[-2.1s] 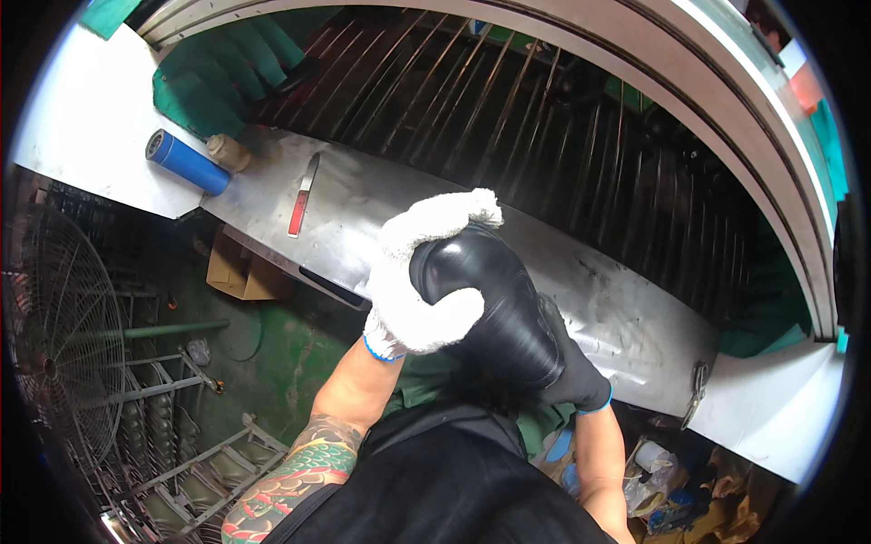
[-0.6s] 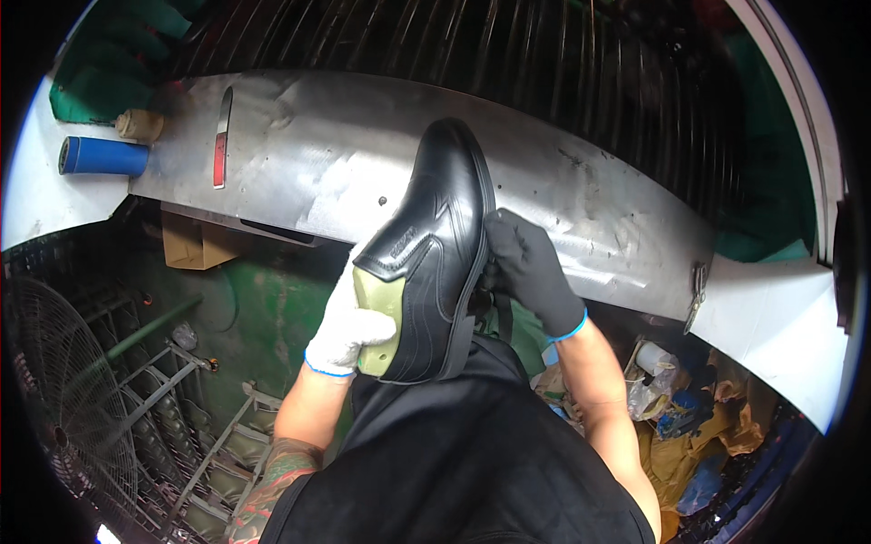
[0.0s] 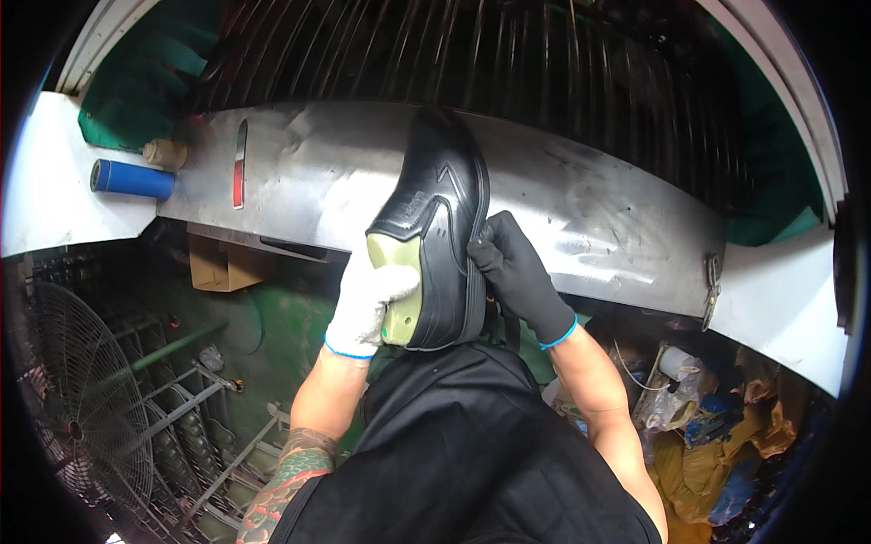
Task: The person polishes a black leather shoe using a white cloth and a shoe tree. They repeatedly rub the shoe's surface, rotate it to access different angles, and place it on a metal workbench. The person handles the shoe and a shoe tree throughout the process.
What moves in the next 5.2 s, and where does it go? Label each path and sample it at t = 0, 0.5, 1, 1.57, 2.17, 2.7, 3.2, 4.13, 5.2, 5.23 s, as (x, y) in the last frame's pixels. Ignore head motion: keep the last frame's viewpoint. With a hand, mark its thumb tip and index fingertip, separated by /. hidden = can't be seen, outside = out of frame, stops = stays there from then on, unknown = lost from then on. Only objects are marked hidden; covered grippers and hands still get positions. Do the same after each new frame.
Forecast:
black leather shoe on green last: (433, 234) (402, 223) (496, 240) (479, 133) outside hidden hidden hidden hidden hidden
left hand: (408, 269)/(403, 215) (412, 340)/(305, 250) (455, 304)/(455, 277) (383, 202)/(379, 197) (397, 207)/(390, 195) (379, 180)/(379, 184) (342, 82)/(336, 77) (315, 24)/(307, 12) (292, 101)/(292, 79) (263, 101)/(261, 77)
right hand: (464, 249)/(473, 243) (414, 290)/(423, 255) (531, 312)/(490, 272) (532, 195)/(510, 152) (477, 15)/outside (545, 130)/(546, 111) (523, 115)/(525, 98) (437, 143)/(445, 130) (425, 132)/(441, 110) (419, 128)/(434, 106)

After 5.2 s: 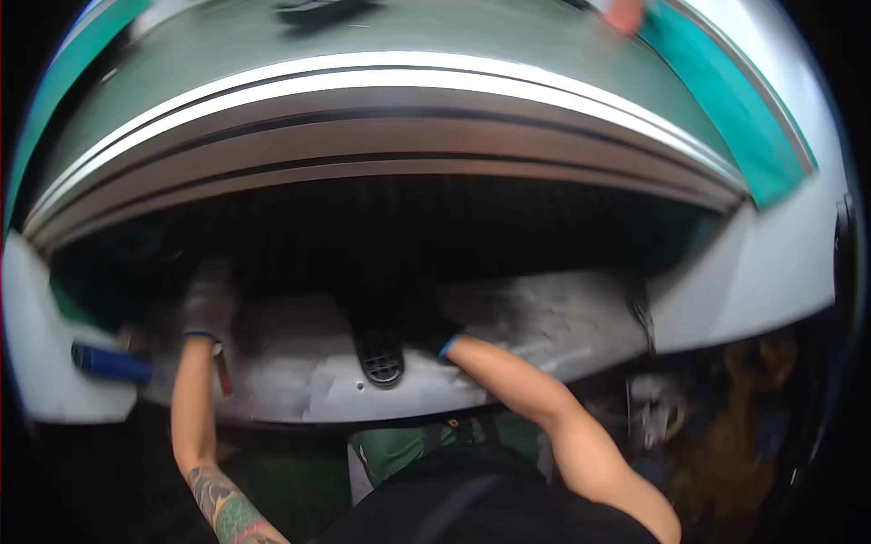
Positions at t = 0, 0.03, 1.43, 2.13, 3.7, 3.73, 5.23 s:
black leather shoe upper on green last: hidden hidden (313, 349) (358, 317) (439, 378) (439, 378) (408, 393)
black rubber sole: (374, 333) (367, 331) (445, 328) (474, 324) (460, 313) (460, 314) (433, 335)
left hand: (260, 284)/(255, 261) (228, 279)/(223, 254) (282, 271)/(263, 253) (385, 363)/(339, 332) (430, 432)/(385, 398) (430, 433)/(384, 398) (429, 460)/(361, 409)
right hand: (384, 307)/(391, 282) (379, 304)/(385, 280) (472, 299)/(466, 280) (495, 271)/(495, 249) (485, 388)/(477, 301) (484, 389)/(476, 302) (465, 406)/(415, 301)

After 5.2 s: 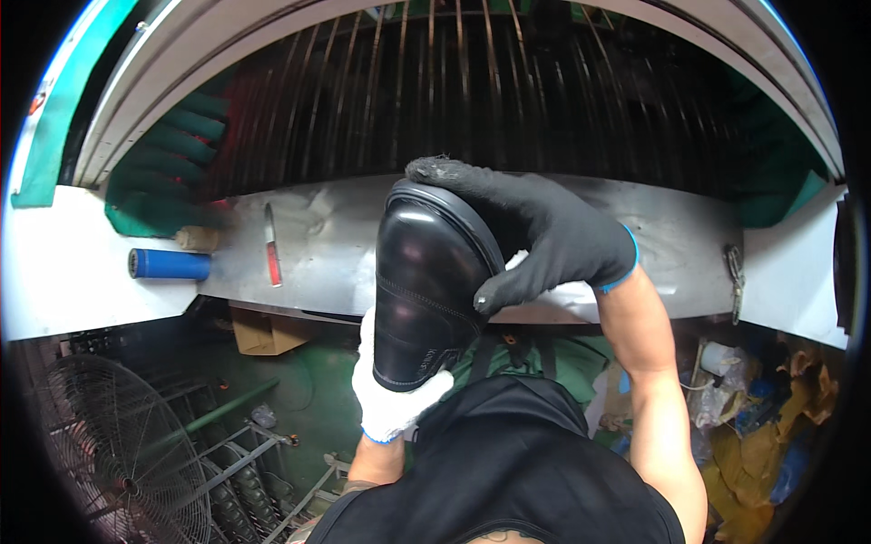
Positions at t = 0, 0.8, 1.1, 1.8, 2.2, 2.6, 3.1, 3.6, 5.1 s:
black leather shoe upper on green last: (425, 288) (402, 277) (399, 263) (474, 270) (475, 309) (475, 301) (444, 265) (518, 244) (482, 209)
black rubber sole: (463, 218) (452, 252) (452, 239) (438, 265) (448, 294) (449, 281) (412, 232) (470, 234) (419, 234)
left hand: (452, 374)/(385, 305) (433, 356)/(408, 279) (435, 356)/(396, 287) (450, 348)/(446, 317) (463, 328)/(440, 272) (446, 290)/(431, 247) (451, 287)/(314, 192) (453, 310)/(399, 249) (357, 170)/(369, 118)
right hand: (481, 314)/(418, 165) (454, 296)/(437, 194) (460, 306)/(448, 219) (470, 271)/(467, 228) (470, 318)/(456, 264) (467, 308)/(459, 244) (468, 287)/(463, 235) (586, 185)/(567, 171) (464, 225)/(489, 133)

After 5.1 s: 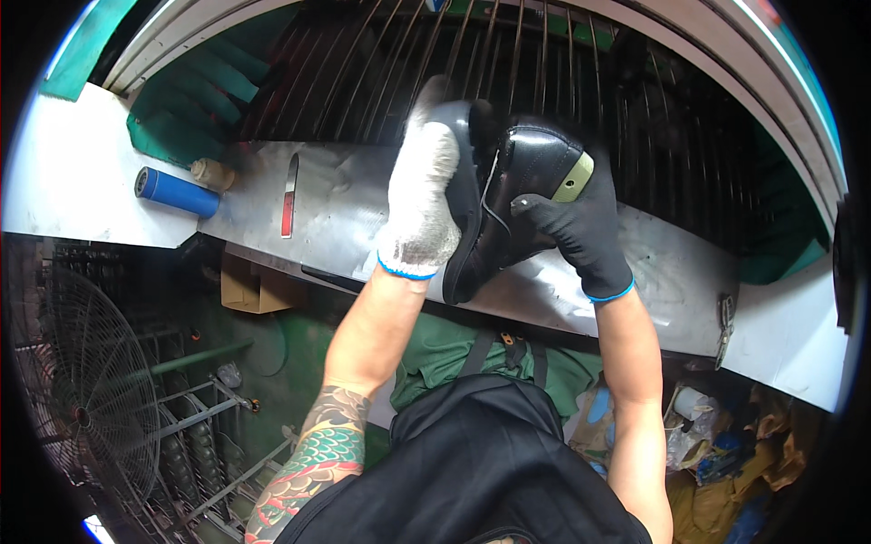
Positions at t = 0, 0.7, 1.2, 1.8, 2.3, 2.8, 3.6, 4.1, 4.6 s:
black leather shoe upper on green last: (524, 197) (512, 282) (454, 345) (504, 242) (501, 272) (482, 284) (492, 244) (509, 238) (482, 283)
black rubber sole: (464, 204) (439, 268) (395, 361) (449, 247) (469, 264) (441, 301) (465, 165) (475, 157) (528, 284)
left hand: (427, 126)/(439, 87) (460, 324)/(459, 185) (394, 390)/(417, 330) (450, 315)/(421, 245) (460, 314)/(444, 271) (438, 197)/(441, 183) (470, 205)/(436, 109) (509, 257)/(451, 143) (455, 363)/(466, 279)
right hand: (507, 206)/(543, 132) (483, 329)/(490, 232) (458, 356)/(439, 295) (524, 292)/(525, 218) (501, 321)/(477, 295) (486, 339)/(466, 308) (497, 337)/(537, 245) (507, 338)/(552, 245) (546, 235)/(525, 213)

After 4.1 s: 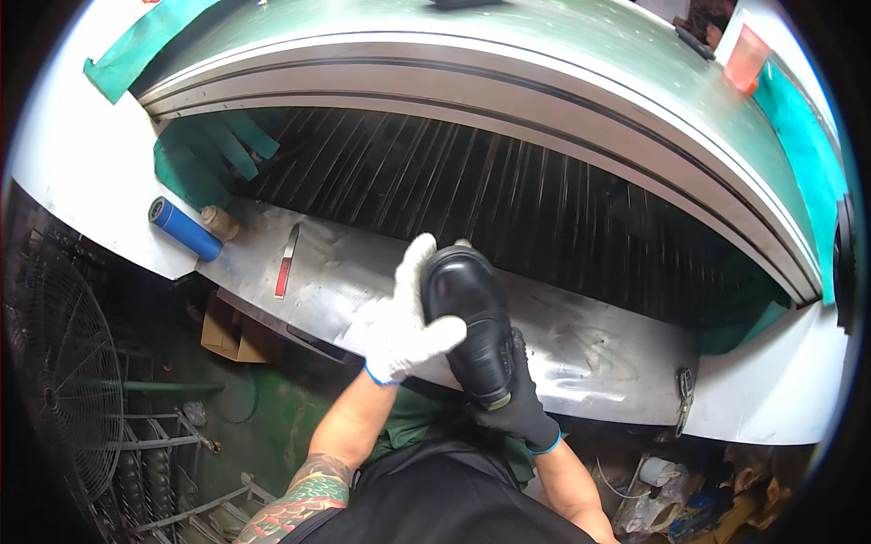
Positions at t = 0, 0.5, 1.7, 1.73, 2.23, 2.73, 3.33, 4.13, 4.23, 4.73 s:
black leather shoe upper on green last: (470, 324) (445, 360) (435, 360) (433, 365) (435, 355) (435, 344) (451, 347) (448, 340) (447, 341) (460, 335)
black rubber sole: (446, 254) (484, 362) hidden hidden hidden (467, 360) (482, 361) (482, 351) (480, 352) (455, 400)
left hand: (464, 339)/(427, 243) (417, 424)/(432, 356) (393, 370)/(396, 353) (389, 371)/(392, 354) (407, 373)/(421, 354) (414, 346)/(432, 324) (437, 361)/(438, 327) (436, 357)/(435, 322) (433, 352)/(431, 323) (450, 415)/(427, 323)
right hand: (465, 409)/(509, 331) (503, 322)/(487, 303) (440, 336)/(447, 336) (441, 337)/(446, 336) (442, 342)/(441, 332) (491, 327)/(476, 336) (479, 349)/(472, 362) (485, 324)/(474, 345) (469, 352)/(461, 347) (485, 351)/(464, 338)

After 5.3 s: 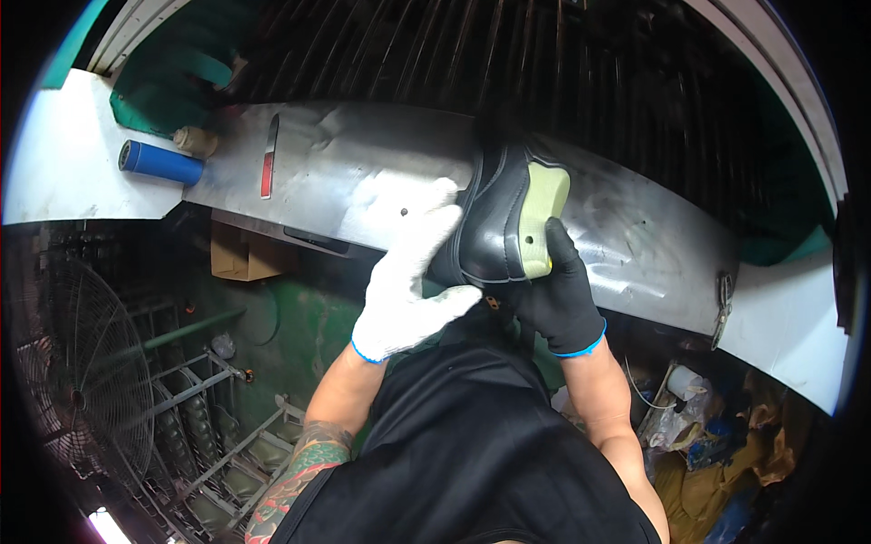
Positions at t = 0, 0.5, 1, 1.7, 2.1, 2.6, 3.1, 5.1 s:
black leather shoe upper on green last: (512, 211) (502, 217) (505, 259) (418, 228) (427, 247) (469, 214) (515, 156) hidden
black rubber sole: (456, 231) (441, 220) (469, 258) (408, 166) (391, 190) (411, 149) (480, 167) hidden
black leather shoe upper on green last: hidden hidden hidden (244, 54) (244, 54) (244, 54) (244, 54) (271, 50)
left hand: (474, 293)/(453, 208) (432, 256)/(426, 211) (444, 192)/(441, 168) (362, 209)/(406, 126) (379, 191)/(418, 164) (441, 234)/(421, 105) (419, 202)/(373, 143) (268, 85)/(245, 61)
right hand: (557, 214)/(498, 205) (471, 281)/(486, 233) (513, 335)/(492, 297) (492, 314)/(488, 218) (506, 320)/(500, 224) (533, 310)/(528, 200) (556, 215)/(537, 158) (499, 124)/(498, 111)

